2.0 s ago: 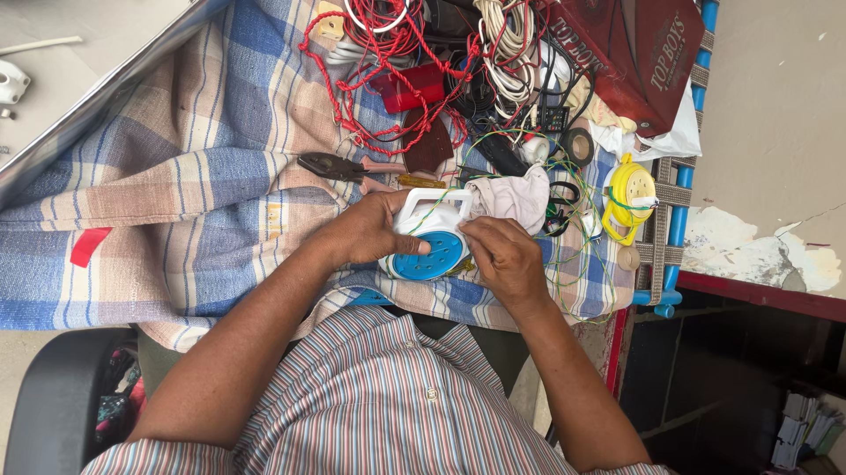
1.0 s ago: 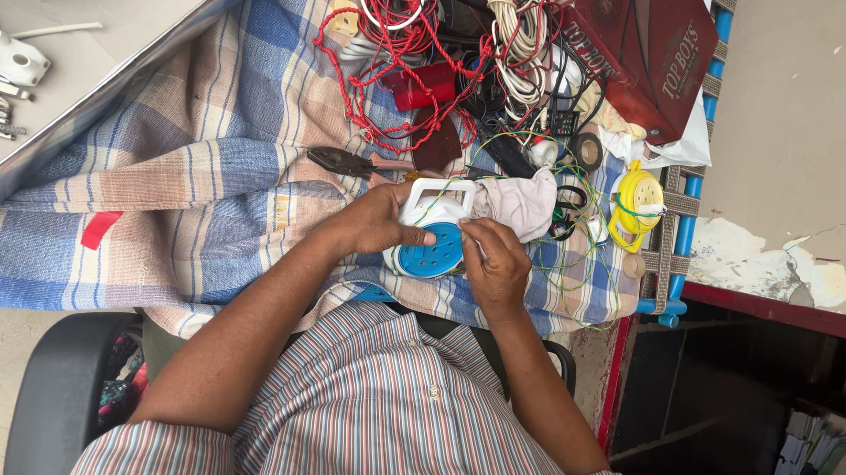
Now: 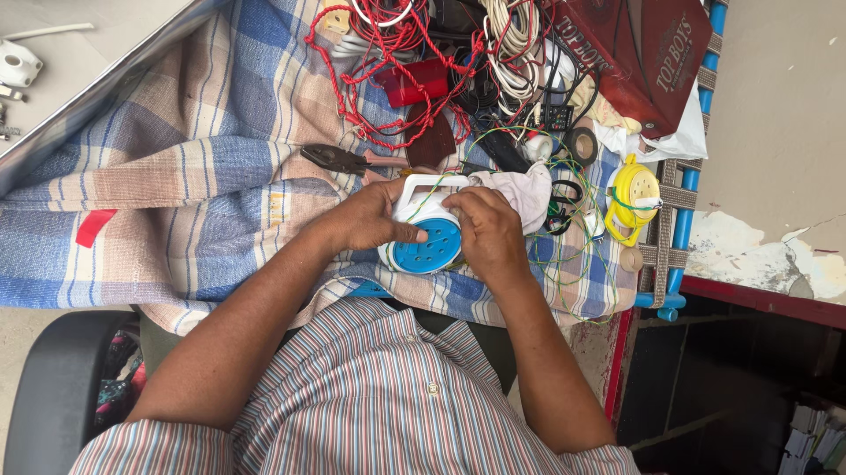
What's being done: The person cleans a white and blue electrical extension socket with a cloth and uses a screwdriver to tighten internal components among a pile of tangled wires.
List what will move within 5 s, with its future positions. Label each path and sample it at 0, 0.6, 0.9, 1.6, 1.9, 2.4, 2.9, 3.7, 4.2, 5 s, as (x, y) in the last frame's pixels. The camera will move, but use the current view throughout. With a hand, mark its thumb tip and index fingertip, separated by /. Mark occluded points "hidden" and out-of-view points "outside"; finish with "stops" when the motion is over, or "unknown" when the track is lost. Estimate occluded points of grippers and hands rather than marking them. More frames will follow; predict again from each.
white and blue extension socket reel: (427, 231) (429, 230) (429, 227) (429, 212) (433, 217) (434, 227) (433, 229) (429, 232) stops
thin green and yellow wire: (562, 211) (562, 211) (565, 208) (557, 193) (563, 188) (568, 205) stops
left hand: (425, 242)/(436, 194) (415, 226)/(411, 204) (411, 216)/(393, 207) (390, 140)/(375, 143) (414, 166)/(390, 122) (430, 252)/(439, 183) (428, 259)/(438, 189) (428, 257)/(441, 185) (428, 255)/(440, 187) (424, 259)/(434, 194)
right hand: (460, 210)/(449, 203) (472, 218)/(469, 208) (469, 218)/(463, 208) (467, 185)/(465, 171) (479, 197)/(477, 185) (476, 213)/(475, 201) (466, 215)/(462, 203) (457, 218)/(456, 208) (443, 213)/(442, 204) (459, 220)/(457, 212)

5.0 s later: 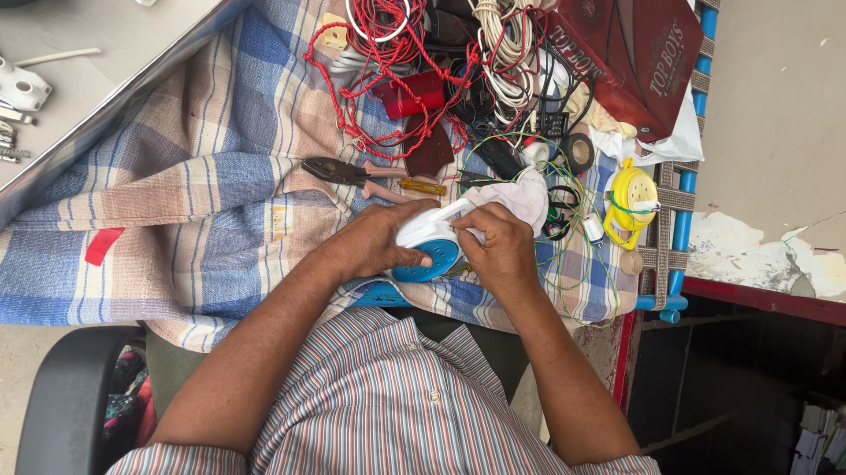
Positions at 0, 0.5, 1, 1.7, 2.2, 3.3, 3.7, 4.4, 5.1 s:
right hand: (459, 230)/(458, 222) (467, 232)/(461, 222) (441, 225)/(442, 217) (441, 225)/(444, 216) (473, 242)/(470, 232) (444, 244)/(438, 234) (479, 242)/(473, 230) (444, 243)/(442, 231) (461, 236)/(467, 217)

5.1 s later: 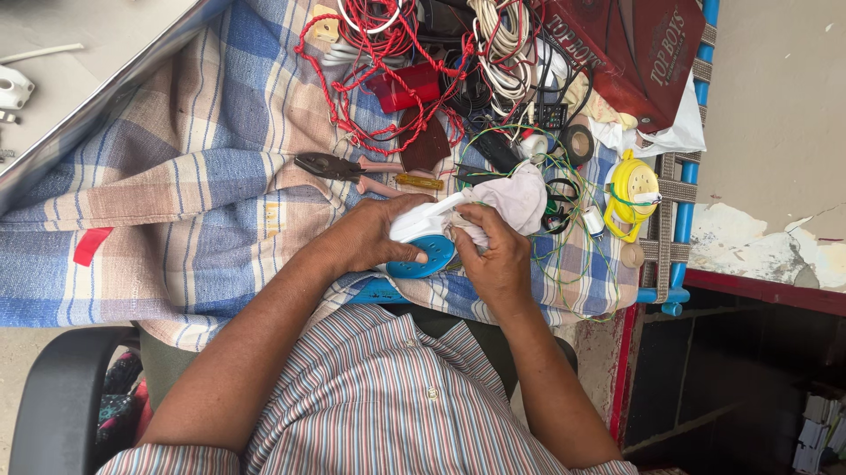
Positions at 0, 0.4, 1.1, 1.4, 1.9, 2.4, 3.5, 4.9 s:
right hand: (457, 230)/(463, 211) (464, 236)/(455, 223) (464, 232)/(461, 220) (449, 230)/(445, 221) (462, 231)/(464, 223) (457, 238)/(449, 227) (460, 232)/(458, 222) (461, 234)/(453, 225)

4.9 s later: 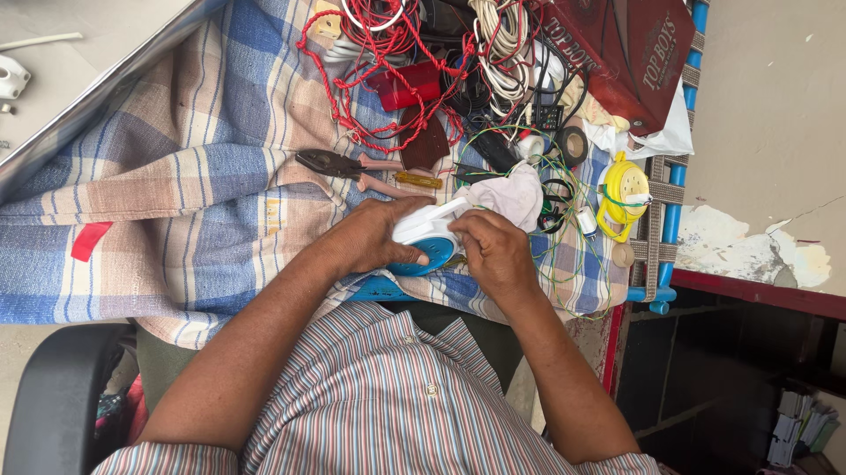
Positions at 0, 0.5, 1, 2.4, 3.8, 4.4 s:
right hand: (463, 234)/(455, 225) (465, 233)/(459, 224) (453, 237)/(447, 222) (456, 234)/(451, 223) (456, 226)/(462, 216) (481, 239)/(488, 224)

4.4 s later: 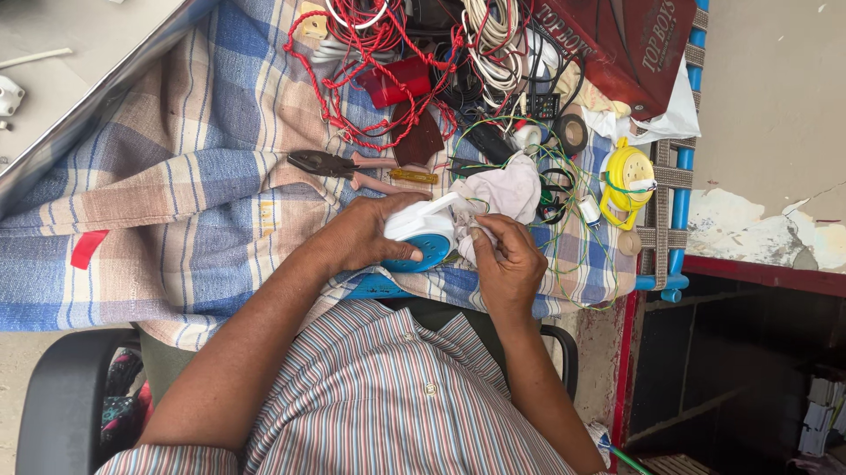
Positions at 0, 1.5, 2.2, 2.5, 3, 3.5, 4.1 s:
right hand: (476, 233)/(482, 217) (453, 227)/(459, 223) (460, 231)/(467, 224) (487, 237)/(494, 220) (447, 241)/(444, 211) (439, 258)/(439, 214) (432, 261)/(433, 209)

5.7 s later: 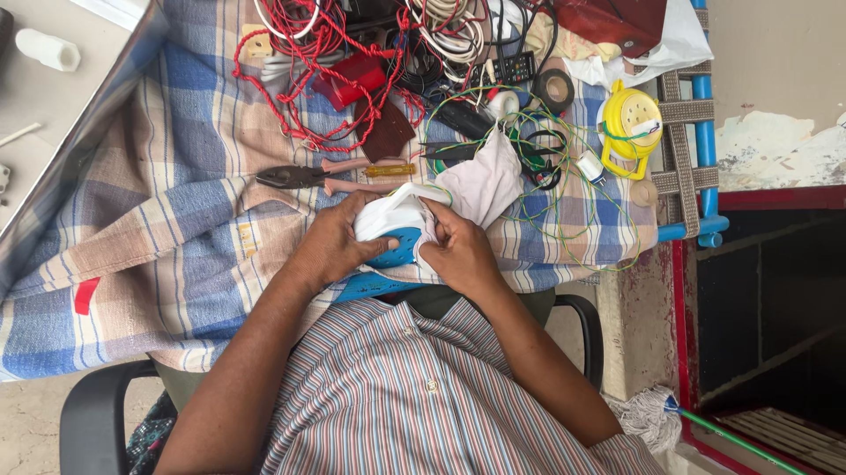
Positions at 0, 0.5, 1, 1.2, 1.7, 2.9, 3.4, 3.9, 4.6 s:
pale pink cloth: (481, 186) (476, 195) (472, 202) (482, 208) (482, 191) (482, 190) (482, 191) (483, 202) (479, 194)
right hand: (426, 246)/(421, 197) (414, 266)/(437, 204) (439, 284)/(436, 242) (508, 249)/(506, 220) (427, 254)/(434, 207) (437, 233)/(440, 226) (432, 219)/(433, 212) (459, 235)/(460, 228) (405, 214)/(397, 200)

